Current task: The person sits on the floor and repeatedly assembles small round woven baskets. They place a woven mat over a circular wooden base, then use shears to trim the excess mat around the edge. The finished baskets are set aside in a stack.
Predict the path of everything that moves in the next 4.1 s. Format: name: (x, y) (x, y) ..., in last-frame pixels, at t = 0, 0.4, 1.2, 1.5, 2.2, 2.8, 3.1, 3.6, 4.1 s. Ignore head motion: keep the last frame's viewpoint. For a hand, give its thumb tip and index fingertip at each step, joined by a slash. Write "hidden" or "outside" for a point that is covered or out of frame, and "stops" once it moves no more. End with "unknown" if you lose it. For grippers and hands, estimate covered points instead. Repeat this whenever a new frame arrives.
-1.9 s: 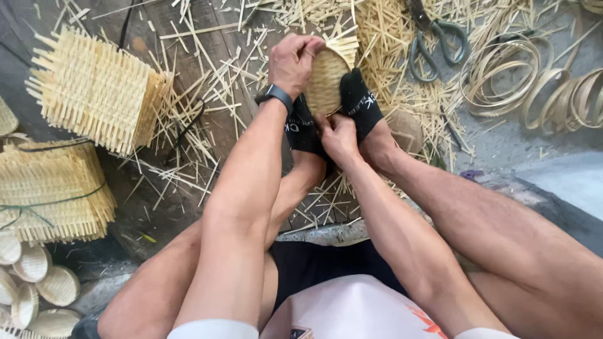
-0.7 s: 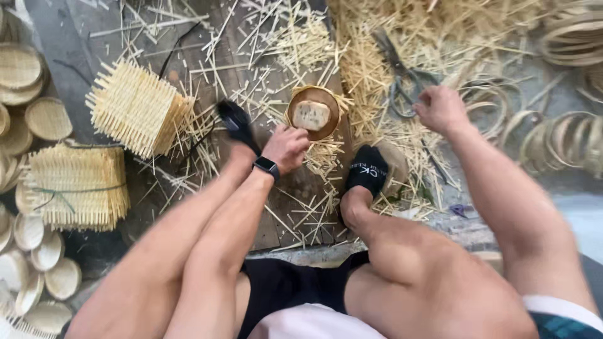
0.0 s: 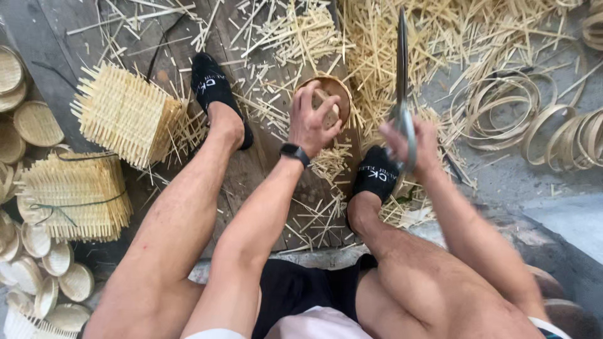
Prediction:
large metal shears: (402, 105) (386, 118) (388, 104) (388, 101) (382, 97) (383, 92) (372, 91) (383, 98) (385, 90)
left hand: (338, 123)/(336, 100) (335, 125)/(317, 98) (322, 132)/(335, 105) (334, 124)/(332, 93) (340, 127)/(340, 99) (331, 128)/(335, 98) (328, 125)/(322, 89) (315, 133)/(331, 101) (328, 140)/(333, 109)
right hand: (382, 129)/(388, 131) (370, 143)/(384, 147) (404, 107)/(416, 112) (399, 107)/(417, 103) (384, 106)/(407, 89) (390, 93)/(415, 95) (386, 92)/(409, 95) (403, 100)/(415, 101) (393, 103)/(413, 97)

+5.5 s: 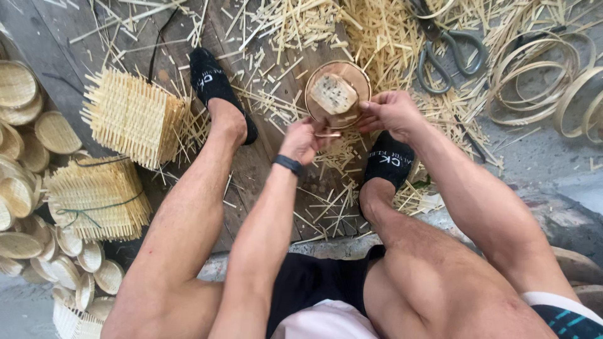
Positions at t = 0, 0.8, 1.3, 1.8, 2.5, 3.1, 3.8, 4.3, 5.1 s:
round wooden base with block handle: (337, 94) (360, 96) (385, 82) (337, 83) (343, 79) stops
small round woven basket: (337, 95) (333, 78) hidden hidden hidden hidden hidden hidden hidden
woven bamboo mat / basket body: hidden hidden hidden hidden (53, 66) (311, 94) stops
thin bamboo ring: hidden hidden hidden hidden hidden hidden outside (382, 133) (291, 71)
left hand: (319, 112)/(323, 110) (318, 70)/(324, 70) outside (286, 75)/(278, 64) (85, 64)/(91, 71) (294, 103)/(272, 88) (263, 96)/(232, 87) outside/(347, 55) (213, 23)/(235, 53)
right hand: (363, 101)/(361, 107) (349, 96)/(356, 84) (389, 82)/(374, 69) (341, 86)/(341, 77) (361, 79)/(359, 82) (344, 87)/(352, 83) outside (338, 75)/(347, 66) outside/(318, 27)

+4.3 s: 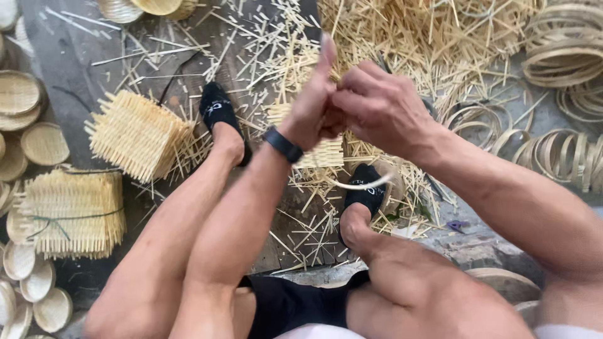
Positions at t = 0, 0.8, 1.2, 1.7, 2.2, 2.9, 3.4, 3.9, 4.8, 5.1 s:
round wooden base with block handle: (323, 134) (323, 134) (323, 134) (323, 134) (323, 134) (323, 134) (323, 134) (323, 134) (323, 134) (310, 126)
woven bamboo mat / basket body: (311, 143) (311, 143) (311, 143) (311, 143) (311, 143) (311, 143) (311, 143) (317, 139) (318, 117) (317, 127)
thin bamboo ring: (363, 155) (299, 105) (304, 125) (312, 131) (308, 133) (315, 136) (313, 134) (322, 141) (317, 117) (315, 128)
left hand: (316, 39)/(339, 99) (246, 67)/(258, 89) (273, 79)/(265, 99) (285, 120)/(283, 115) (284, 131)/(278, 127) (289, 134)/(285, 131) (288, 132)/(286, 127) (319, 110)/(318, 113) (316, 124)/(314, 112) (312, 156)/(313, 155)
right hand: (332, 112)/(339, 106) (334, 55)/(323, 78) (322, 76)/(324, 103) (337, 119)/(341, 115) (333, 126)/(337, 120) (337, 128)/(340, 121) (336, 123)/(339, 124) (311, 163)/(312, 178) (453, 88)/(457, 91) (417, 129)/(428, 116)

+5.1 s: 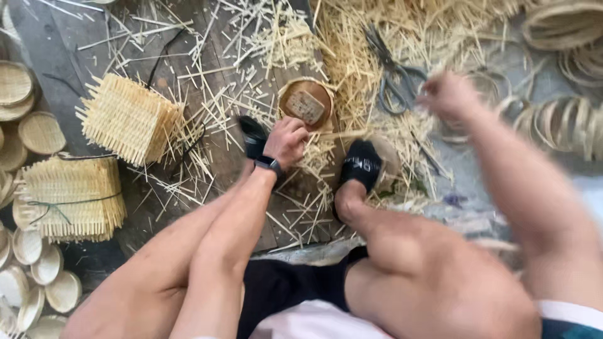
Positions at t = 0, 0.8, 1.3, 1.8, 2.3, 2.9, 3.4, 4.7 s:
large metal shears: (391, 71) (375, 103) (364, 114) (360, 103) (361, 103) (353, 96) (356, 99) (395, 78)
round wooden base with block handle: (306, 105) (315, 104) (313, 103) (320, 108) (308, 107) (311, 108) (309, 107) (311, 116)
woven bamboo mat / basket body: (306, 102) (313, 98) (309, 96) (314, 100) (306, 101) (310, 105) (306, 104) (311, 116)
thin bamboo ring: (306, 104) (313, 105) (311, 103) (316, 107) (306, 107) (310, 109) (307, 109) (311, 119)
left hand: (305, 133)/(306, 132) (328, 127)/(306, 86) (325, 122)/(298, 91) (314, 125)/(307, 87) (314, 128)/(315, 99) (315, 131)/(319, 112) (311, 125)/(303, 92) (300, 90)/(290, 82)
right hand: (414, 100)/(426, 86) (354, 126)/(360, 130) (363, 131)/(385, 123) (371, 110)/(389, 106) (372, 105)/(388, 105) (367, 100)/(385, 94) (373, 101)/(386, 98) (357, 110)/(364, 102)

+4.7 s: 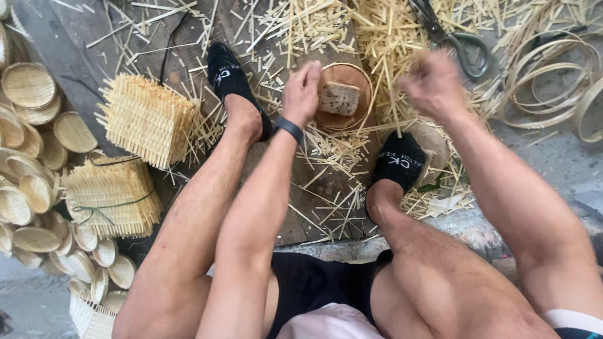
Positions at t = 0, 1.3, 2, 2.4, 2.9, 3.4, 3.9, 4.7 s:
round wooden base with block handle: (341, 97) (337, 105) (336, 101) (383, 119) (416, 122) (315, 102) (284, 101) (264, 132)
woven bamboo mat / basket body: (341, 96) (343, 99) (343, 75) (338, 87) (226, 4) outside stops
thin bamboo ring: (341, 96) (343, 99) (343, 75) (338, 87) (226, 4) outside stops
square woven bamboo mat: hidden hidden hidden hidden hidden (141, 104) (141, 104) (313, 60)
left hand: (327, 66)/(315, 55) (326, 110)/(333, 113) (332, 88)/(327, 84) (321, 88)/(329, 91) (186, 20)/(204, 11) (335, 71)/(332, 65) (170, 115)/(150, 106) (314, 100)/(315, 94)
right hand: (399, 85)/(407, 73) (366, 108)/(367, 111) (344, 101)/(365, 84) (346, 114)/(364, 96) (404, 94)/(394, 90) (381, 70)/(356, 75) (370, 93)/(369, 76) (409, 62)/(382, 70)

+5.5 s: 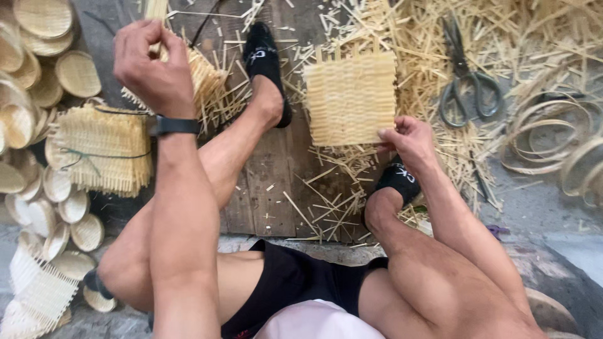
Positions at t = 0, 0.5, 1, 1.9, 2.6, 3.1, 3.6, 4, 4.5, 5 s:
square woven bamboo mat: (351, 99) (353, 104) (389, 86) (353, 114) stops
square woven bamboo mat: hidden (352, 106) (219, 52) (180, 81) stops
thin bamboo ring: hidden hidden hidden hidden (562, 176) (537, 166) (417, 135) (397, 151) (365, 87) (357, 113)
left hand: (167, 28)/(161, 25) (318, 100)/(324, 104) (185, 73)/(196, 97) (315, 119)/(311, 115) (292, 103)/(269, 80) (328, 109)/(315, 87) (387, 97)/(394, 100) (350, 48)/(358, 110) (303, 40)/(326, 62) (334, 60)/(324, 73)
right hand: (380, 129)/(383, 125) (386, 108)/(391, 109) (421, 100)/(424, 99) (380, 121)/(382, 123) (536, 188)/(533, 190) (504, 187)/(493, 174) (432, 136)/(447, 104) (380, 110)/(371, 96) (395, 29)/(390, 40) (385, 64)/(401, 93)

